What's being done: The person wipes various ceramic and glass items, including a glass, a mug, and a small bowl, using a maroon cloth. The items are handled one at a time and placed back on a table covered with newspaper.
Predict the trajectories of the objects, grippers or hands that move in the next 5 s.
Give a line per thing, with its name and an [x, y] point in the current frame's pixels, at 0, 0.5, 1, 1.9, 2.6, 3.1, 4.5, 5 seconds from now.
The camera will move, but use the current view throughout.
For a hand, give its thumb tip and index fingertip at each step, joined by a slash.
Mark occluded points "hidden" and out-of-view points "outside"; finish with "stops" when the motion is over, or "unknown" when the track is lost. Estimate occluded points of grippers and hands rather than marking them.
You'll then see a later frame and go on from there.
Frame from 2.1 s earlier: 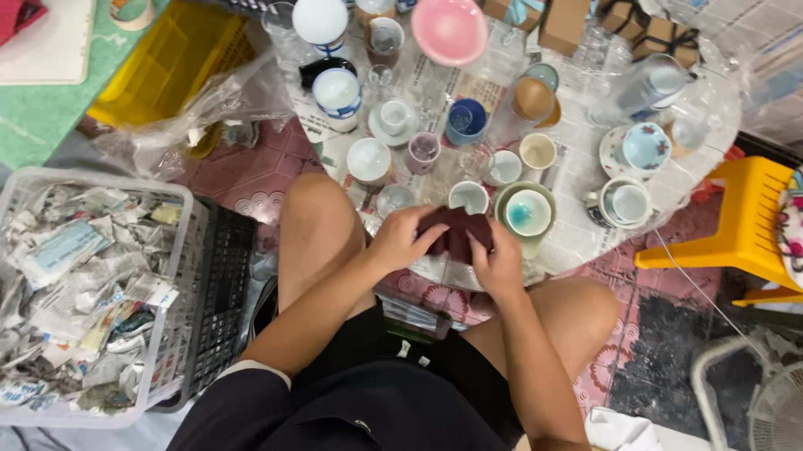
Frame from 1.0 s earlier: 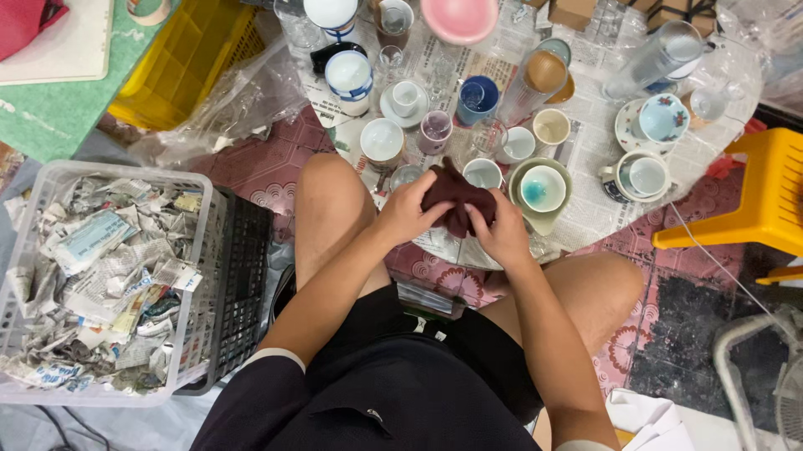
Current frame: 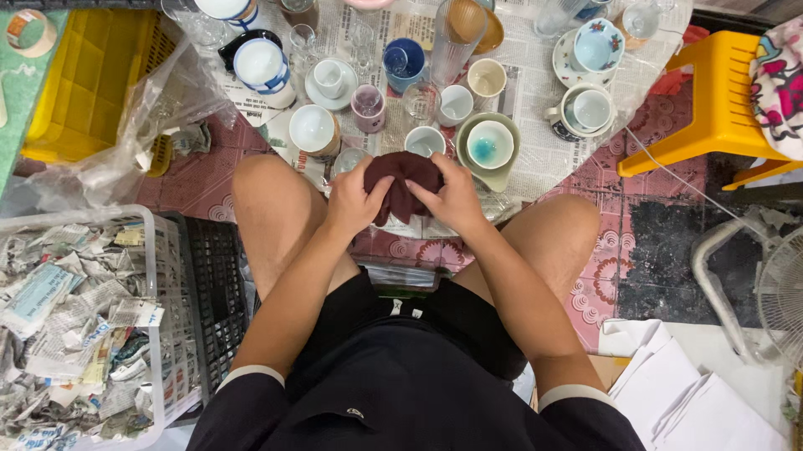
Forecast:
left hand: [390, 177]/[377, 159] [388, 176]/[380, 161] [383, 177]/[372, 167] [384, 179]/[376, 166] [387, 180]/[370, 171] [385, 175]/[379, 164] [358, 214]/[348, 198] [311, 272]/[302, 256]
right hand: [408, 184]/[425, 171] [419, 175]/[421, 159] [411, 180]/[426, 168] [420, 171]/[423, 157] [409, 181]/[419, 165] [430, 164]/[428, 157] [404, 186]/[399, 172] [372, 219]/[366, 211]

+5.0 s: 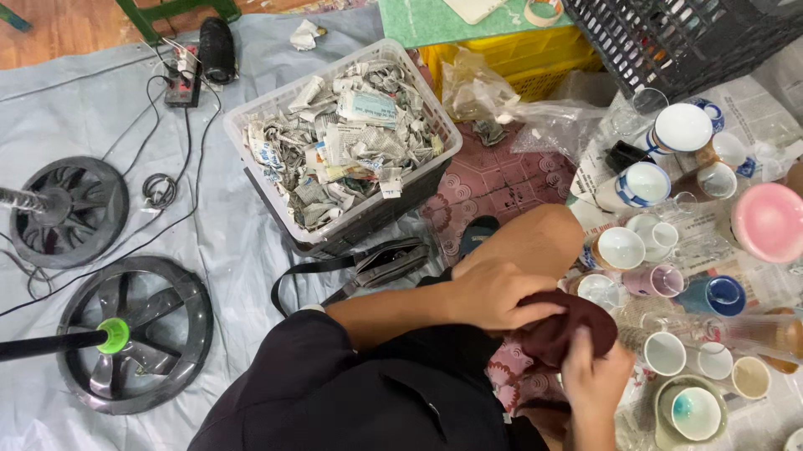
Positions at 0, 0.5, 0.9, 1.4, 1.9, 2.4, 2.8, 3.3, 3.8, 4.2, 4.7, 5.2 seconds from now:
left hand: [557, 315]/[556, 297] [502, 300]/[498, 279] [498, 301]/[505, 282] [493, 308]/[491, 288] [485, 292]/[498, 269] [481, 287]/[482, 277] [466, 286]/[477, 267] [509, 285]/[520, 267] [632, 351]/[655, 331] [611, 349]/[623, 326] [456, 280]/[457, 265] [444, 267]/[452, 253]
right hand: [583, 329]/[583, 318] [537, 314]/[554, 303] [556, 316]/[556, 301] [522, 317]/[541, 309] [525, 307]/[532, 294] [523, 298]/[526, 297] [496, 296]/[517, 296] [550, 304]/[554, 289] [667, 369]/[660, 354] [624, 355]/[636, 342] [488, 294]/[506, 286] [487, 288]/[489, 274]

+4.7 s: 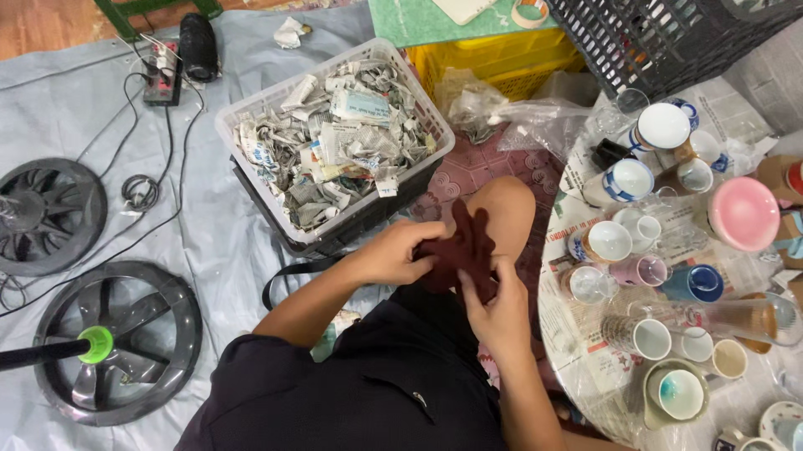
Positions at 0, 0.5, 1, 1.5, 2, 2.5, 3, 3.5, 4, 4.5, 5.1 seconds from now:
left hand: [437, 259]/[438, 244] [426, 244]/[433, 231] [426, 259]/[437, 241] [508, 297]/[524, 272] [616, 329]/[646, 330] [593, 326]/[606, 318] [590, 338]/[593, 315] [613, 320]/[634, 313] [597, 312]/[609, 304] [599, 305]/[625, 306] [591, 310]/[611, 303]
right hand: [467, 273]/[485, 265] [466, 265]/[469, 253] [470, 278]/[470, 275] [535, 329]/[547, 323] [625, 375]/[638, 385] [601, 377]/[611, 366] [607, 374]/[619, 382] [610, 362]/[619, 361] [626, 362]/[630, 390] [592, 354]/[615, 343] [604, 345]/[624, 342]

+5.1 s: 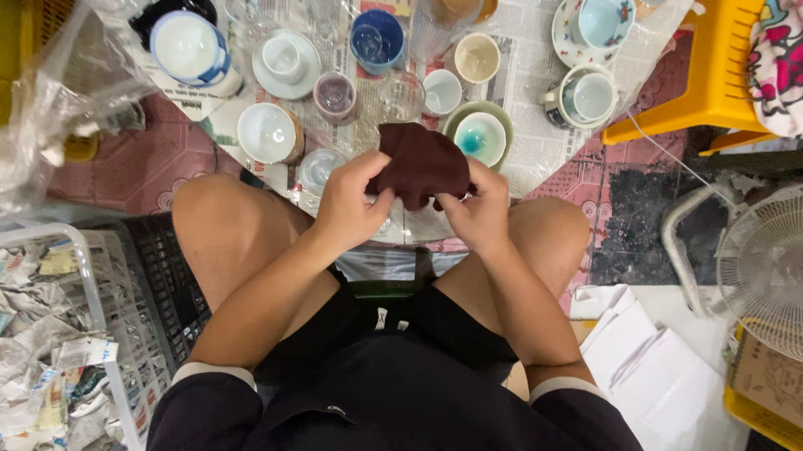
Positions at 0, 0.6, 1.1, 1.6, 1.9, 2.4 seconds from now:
left hand: [389, 190]/[389, 167] [401, 197]/[389, 185] [400, 208]/[386, 200] [417, 206]/[421, 183] [417, 210]/[419, 189] [416, 221]/[388, 203]
right hand: [434, 185]/[439, 163] [454, 195]/[437, 192] [438, 213]/[442, 191] [473, 200]/[465, 186] [449, 205]/[475, 203] [459, 202]/[454, 199]

